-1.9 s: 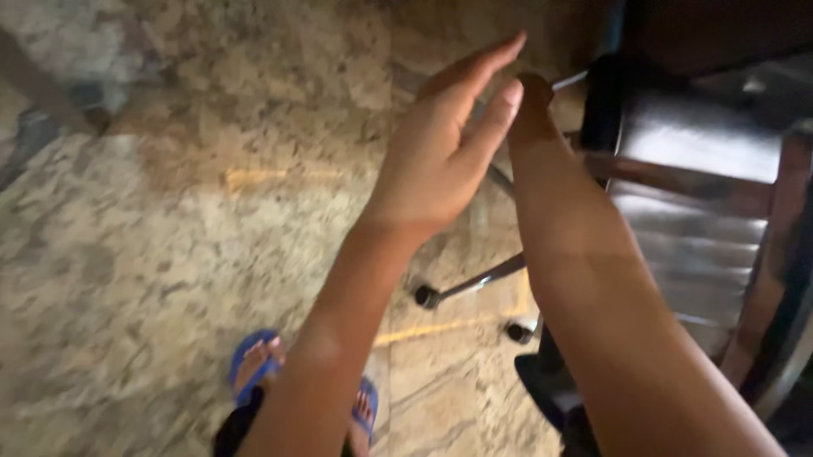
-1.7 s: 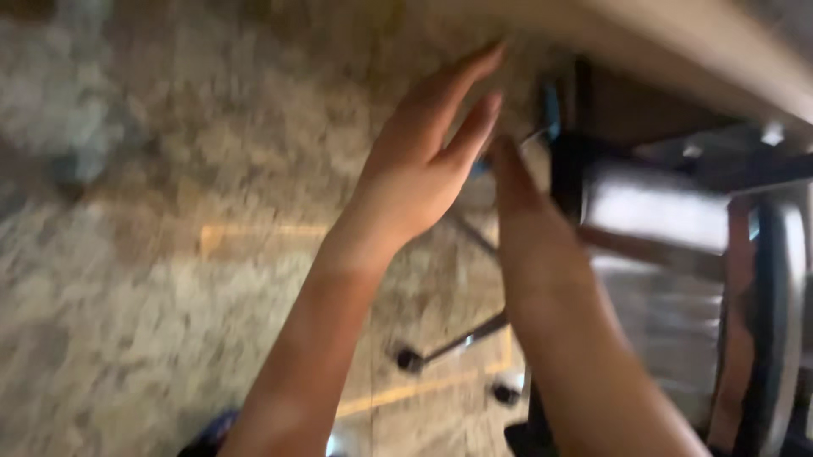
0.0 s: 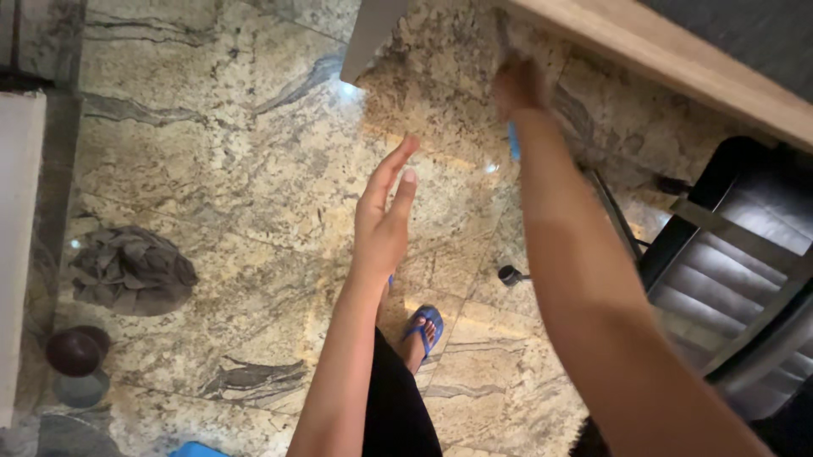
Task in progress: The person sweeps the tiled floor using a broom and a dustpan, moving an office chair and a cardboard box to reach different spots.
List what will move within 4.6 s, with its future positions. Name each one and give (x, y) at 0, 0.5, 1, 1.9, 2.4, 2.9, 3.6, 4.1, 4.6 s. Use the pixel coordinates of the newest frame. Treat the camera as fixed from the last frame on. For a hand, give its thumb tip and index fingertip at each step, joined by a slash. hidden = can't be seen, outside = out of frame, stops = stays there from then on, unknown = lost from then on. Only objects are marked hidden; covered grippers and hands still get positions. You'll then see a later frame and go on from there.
blue broom with dark red bristles: (503, 36) (438, 326) (583, 145) (512, 357) (431, 395) (488, 436) outside outside outside
left hand: (414, 172)/(412, 139) (405, 199)/(407, 169) (479, 229)/(482, 193) outside outside outside outside outside outside
right hand: (501, 96)/(507, 76) (471, 413)/(482, 389) (564, 230)/(565, 221) (490, 430)/(500, 407) outside/(426, 453) outside outside outside outside

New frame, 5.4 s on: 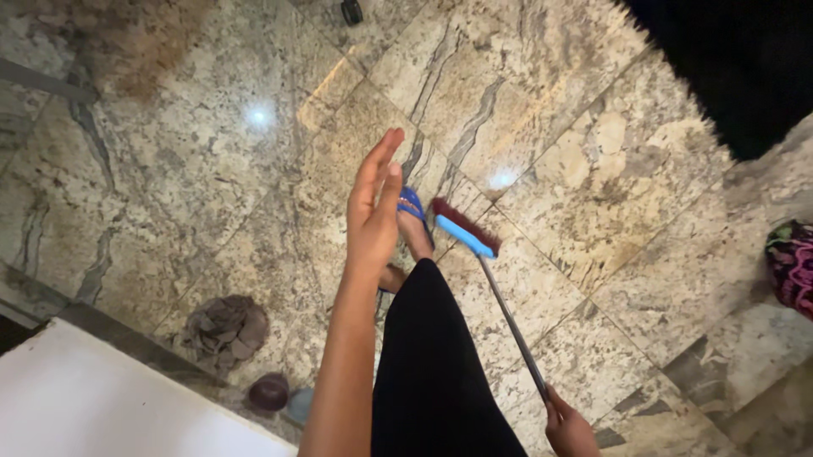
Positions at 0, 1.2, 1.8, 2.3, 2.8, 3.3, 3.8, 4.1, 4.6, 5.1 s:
blue broom with dark red bristles: (513, 326) (470, 267) (218, 96) (314, 260) (192, 245) (5, 209) (47, 239) outside outside outside
left hand: (398, 167)/(394, 131) (247, 243)/(237, 208) (112, 301)/(98, 275) (39, 400)/(32, 375) outside outside outside outside outside outside
right hand: (545, 393)/(544, 373) (524, 333)/(523, 311) (271, 142)/(259, 114) (377, 273)/(369, 257) (265, 276)/(249, 245) (62, 211)/(82, 202) (128, 266)/(96, 241) (1, 296)/(5, 280) outside outside

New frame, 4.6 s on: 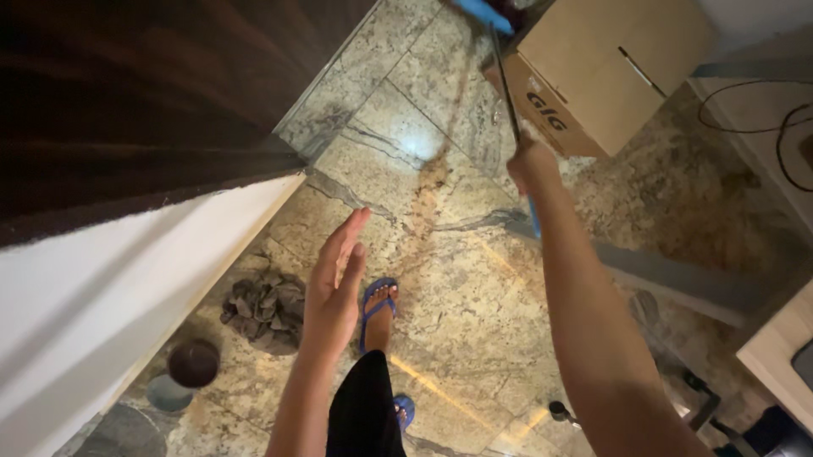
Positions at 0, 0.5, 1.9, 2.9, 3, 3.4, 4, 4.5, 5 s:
blue broom with dark red bristles: (507, 91) (440, 252) (475, 65) (466, 144) (464, 93) outside outside outside outside
clear plastic wrapper: (480, 29) (480, 29) (480, 29) (480, 29) (480, 29) (480, 29) outside outside outside
left hand: (361, 250)/(362, 213) (372, 213)/(368, 175) (378, 217)/(379, 185) (524, 260)/(575, 205) (546, 168)/(563, 144) outside/(539, 1) outside outside outside
right hand: (521, 158)/(521, 139) (480, 353)/(480, 323) (470, 113)/(468, 103) (466, 193)/(456, 191) (475, 154)/(460, 142) (475, 61)/(477, 56) (498, 13)/(506, 16) (511, 4)/outside outside

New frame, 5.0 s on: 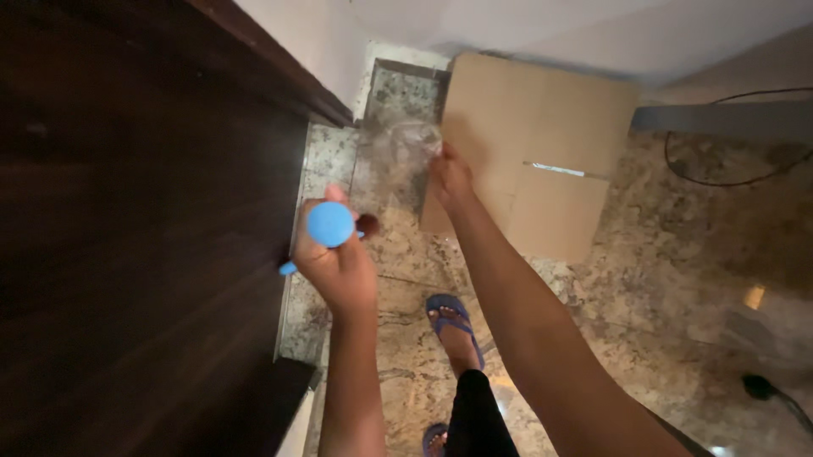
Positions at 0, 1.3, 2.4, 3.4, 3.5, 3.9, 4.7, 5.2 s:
blue broom with dark red bristles: (330, 231) (359, 377) (417, 379) (381, 394) (384, 428) outside outside (437, 416)
clear plastic wrapper: (404, 146) (485, 162) (485, 162) (485, 162) (485, 162) (485, 162) hidden hidden
left hand: (336, 196)/(351, 227) (468, 425)/(453, 431) outside outside outside outside outside outside
right hand: (430, 156)/(428, 134) outside outside outside/(441, 442) outside outside outside (493, 454)/(483, 432)

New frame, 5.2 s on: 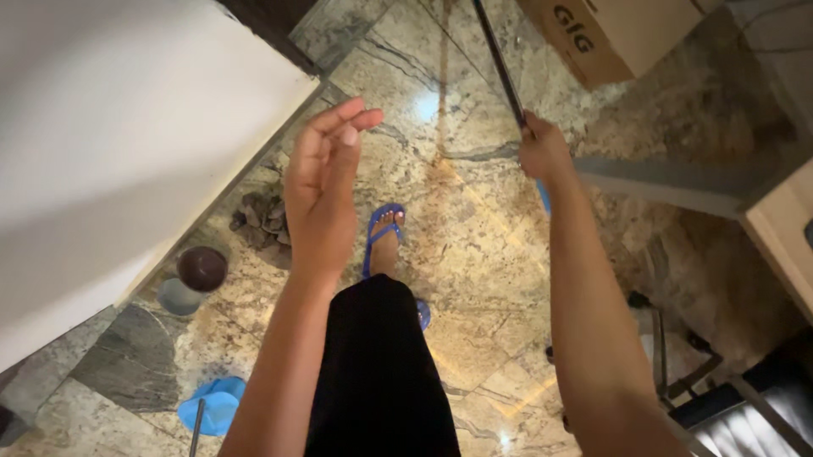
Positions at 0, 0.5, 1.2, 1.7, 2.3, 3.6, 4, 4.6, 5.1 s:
blue broom with dark red bristles: (499, 63) (470, 295) (390, 234) (444, 415) (448, 315) outside outside outside outside
left hand: (350, 137)/(360, 107) (372, 367)/(378, 329) outside/(281, 427) outside/(253, 456) outside outside outside outside outside
right hand: (525, 124)/(523, 107) (467, 373)/(476, 347) (415, 303)/(417, 274) outside (456, 383)/(460, 359) outside outside outside outside

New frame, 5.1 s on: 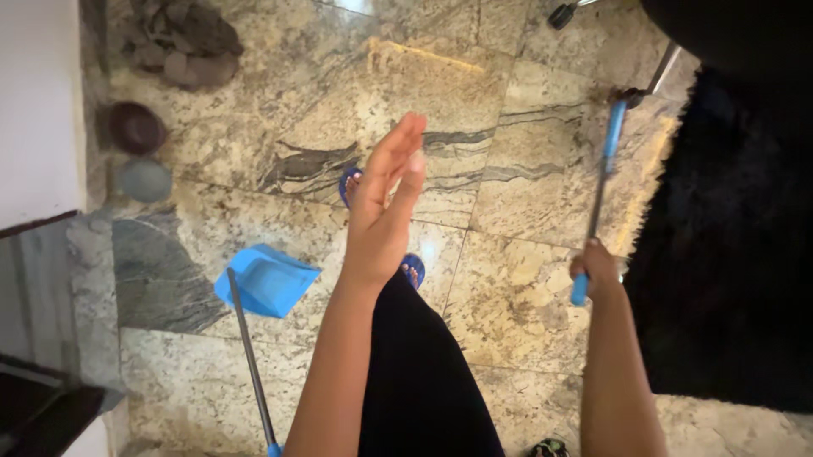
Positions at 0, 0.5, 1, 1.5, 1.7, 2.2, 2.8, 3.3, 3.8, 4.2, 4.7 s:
blue broom with dark red bristles: (600, 197) (392, 302) (414, 168) (316, 231) (319, 305) (260, 223) (323, 298) (385, 204) (365, 244) (437, 323) (472, 247)
blue long-handled dustpan: (264, 282) (264, 282) (264, 282) (264, 282) (264, 282) (264, 287) (280, 308) (273, 336) (253, 295) (248, 271) (249, 280)
left hand: (413, 166)/(407, 118) (302, 385)/(285, 335) outside/(180, 437) outside/(189, 452) outside outside outside outside (170, 453)/outside (174, 447)/outside (148, 442)/outside
right hand: (582, 241)/(579, 243) (404, 360)/(405, 334) (436, 217)/(439, 229) (351, 285)/(350, 260) (362, 361)/(356, 335) (309, 273)/(305, 249) (381, 357)/(371, 327) (428, 258)/(431, 240) (390, 311)/(396, 288) (474, 393)/(472, 383) (466, 299)/(472, 281)

